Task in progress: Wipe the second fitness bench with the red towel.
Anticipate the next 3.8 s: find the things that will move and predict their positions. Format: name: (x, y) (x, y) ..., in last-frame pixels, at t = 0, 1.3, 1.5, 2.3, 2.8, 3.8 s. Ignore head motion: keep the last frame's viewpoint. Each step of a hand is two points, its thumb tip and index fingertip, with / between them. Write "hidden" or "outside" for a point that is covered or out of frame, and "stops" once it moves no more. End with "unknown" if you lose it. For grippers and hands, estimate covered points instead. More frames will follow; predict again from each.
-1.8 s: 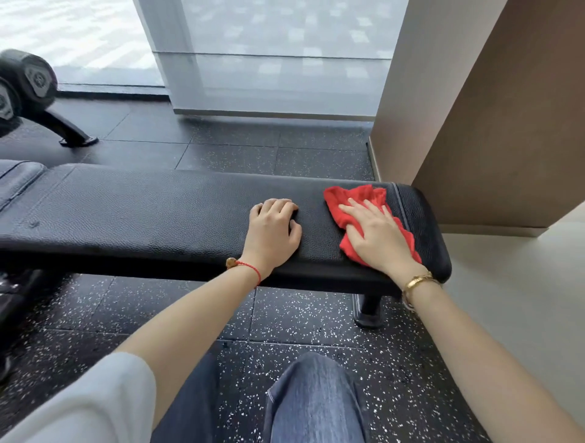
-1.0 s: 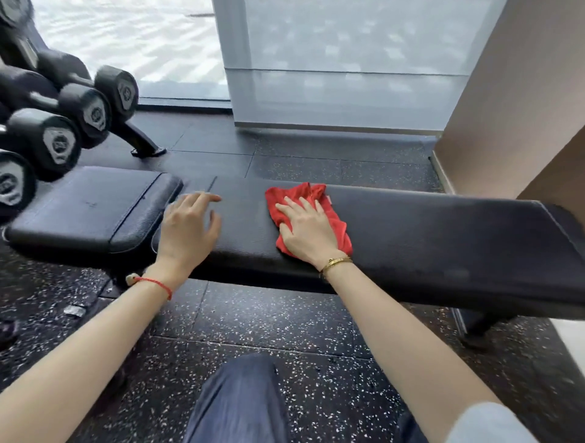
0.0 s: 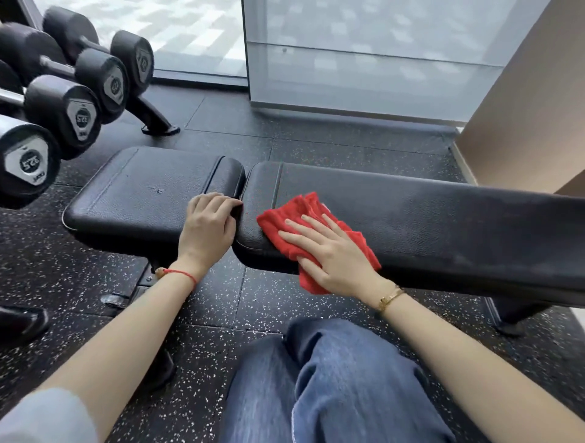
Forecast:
red towel: (316, 241) (356, 221) (409, 216) (383, 195) (348, 181) (221, 195)
left hand: (226, 217)/(236, 206) (232, 212)/(237, 203) (259, 212)/(259, 199) (312, 219)/(312, 206) (309, 218)/(312, 202) (95, 186)/(102, 171)
right hand: (299, 257)/(282, 234) (335, 225)/(329, 204) (386, 213)/(386, 194) (361, 194)/(354, 176) (329, 180)/(321, 166) (201, 187)/(196, 175)

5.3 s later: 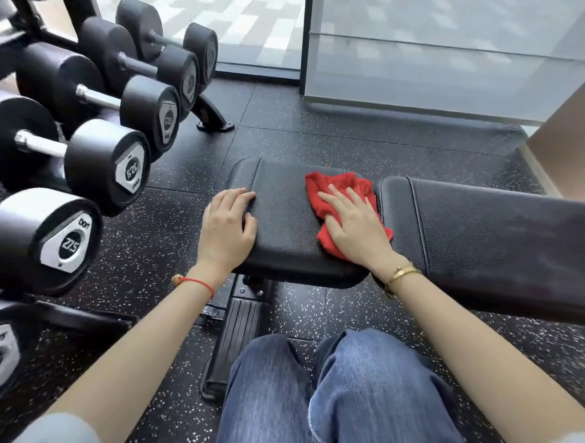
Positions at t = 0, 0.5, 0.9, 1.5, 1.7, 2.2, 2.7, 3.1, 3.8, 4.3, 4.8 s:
red towel: (347, 214) (336, 226) (319, 206) (310, 203) (326, 193) (324, 191) (345, 223) (341, 222) (397, 216) (423, 215) (435, 211)
left hand: (247, 215)/(250, 196) (247, 215)/(250, 196) (247, 215)/(251, 196) (245, 215)/(246, 196) (245, 215)/(246, 198) (244, 215)/(246, 200) (244, 216)/(246, 201) (247, 216)/(247, 202) (331, 221)/(334, 209) stops
right hand: (329, 217)/(323, 193) (322, 238)/(309, 213) (298, 214)/(287, 191) (292, 212)/(276, 192) (308, 195)/(298, 177) (309, 195)/(299, 175) (327, 227)/(321, 202) (321, 231)/(311, 208) (376, 217)/(375, 195) (399, 211)/(396, 190) (414, 203)/(414, 184)

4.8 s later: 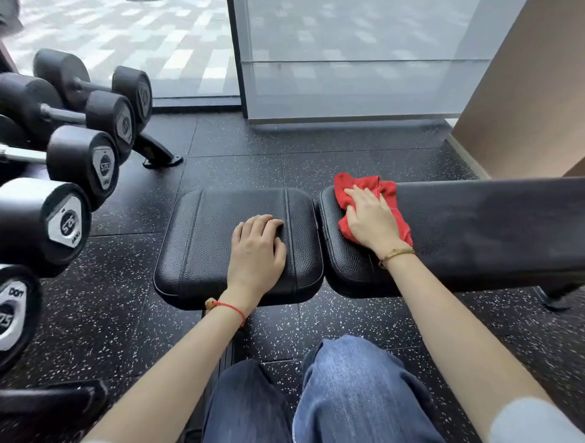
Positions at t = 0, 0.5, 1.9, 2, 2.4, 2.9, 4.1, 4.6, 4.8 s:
red towel: (371, 211) (417, 227) (429, 229) (443, 239) (482, 216) (491, 217) (555, 226) (503, 223) (538, 230)
left hand: (275, 241)/(277, 225) (276, 242)/(277, 226) (368, 244)/(370, 229) (387, 243)/(388, 229) (404, 243)/(399, 232) (403, 244)/(399, 231) (429, 226)/(424, 214) stops
right hand: (351, 207)/(349, 189) (399, 224)/(395, 207) (409, 232)/(397, 212) (426, 245)/(411, 223) (462, 217)/(450, 198) (473, 216)/(461, 198) (535, 228)/(523, 209) (484, 230)/(467, 210) (520, 234)/(505, 214)

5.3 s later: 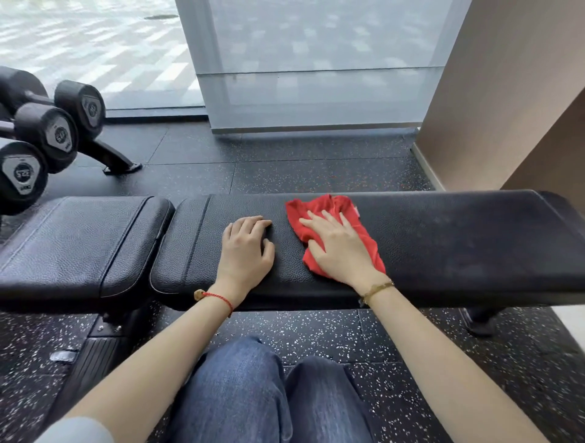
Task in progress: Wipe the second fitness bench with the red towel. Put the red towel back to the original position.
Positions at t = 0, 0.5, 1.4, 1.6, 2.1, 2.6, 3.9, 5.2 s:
red towel: (334, 236) (375, 219) (325, 238) (323, 237) (309, 212) outside hidden hidden
left hand: (266, 243)/(267, 227) (270, 240)/(267, 227) (267, 241)/(267, 227) (265, 242)/(266, 226) (240, 209)/(248, 196) outside unknown
right hand: (310, 242)/(301, 220) (349, 216)/(347, 196) (321, 237)/(339, 225) (319, 233)/(336, 221) (301, 205)/(305, 193) outside unknown

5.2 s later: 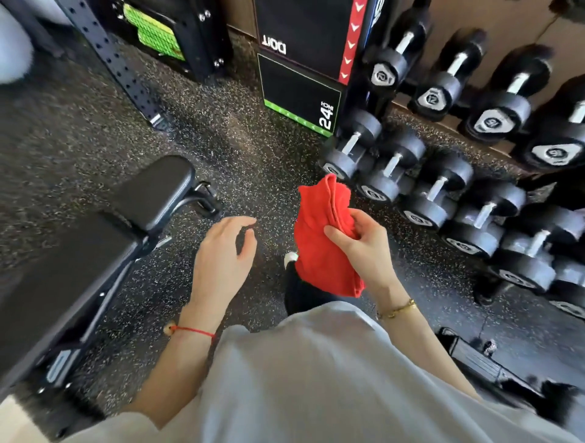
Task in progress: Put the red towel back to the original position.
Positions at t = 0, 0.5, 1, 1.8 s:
red towel: (326, 237) (291, 86) outside outside
left hand: (249, 232)/(253, 221) (220, 87)/(223, 82) outside outside
right hand: (326, 228)/(332, 214) (289, 77)/(293, 67) outside outside

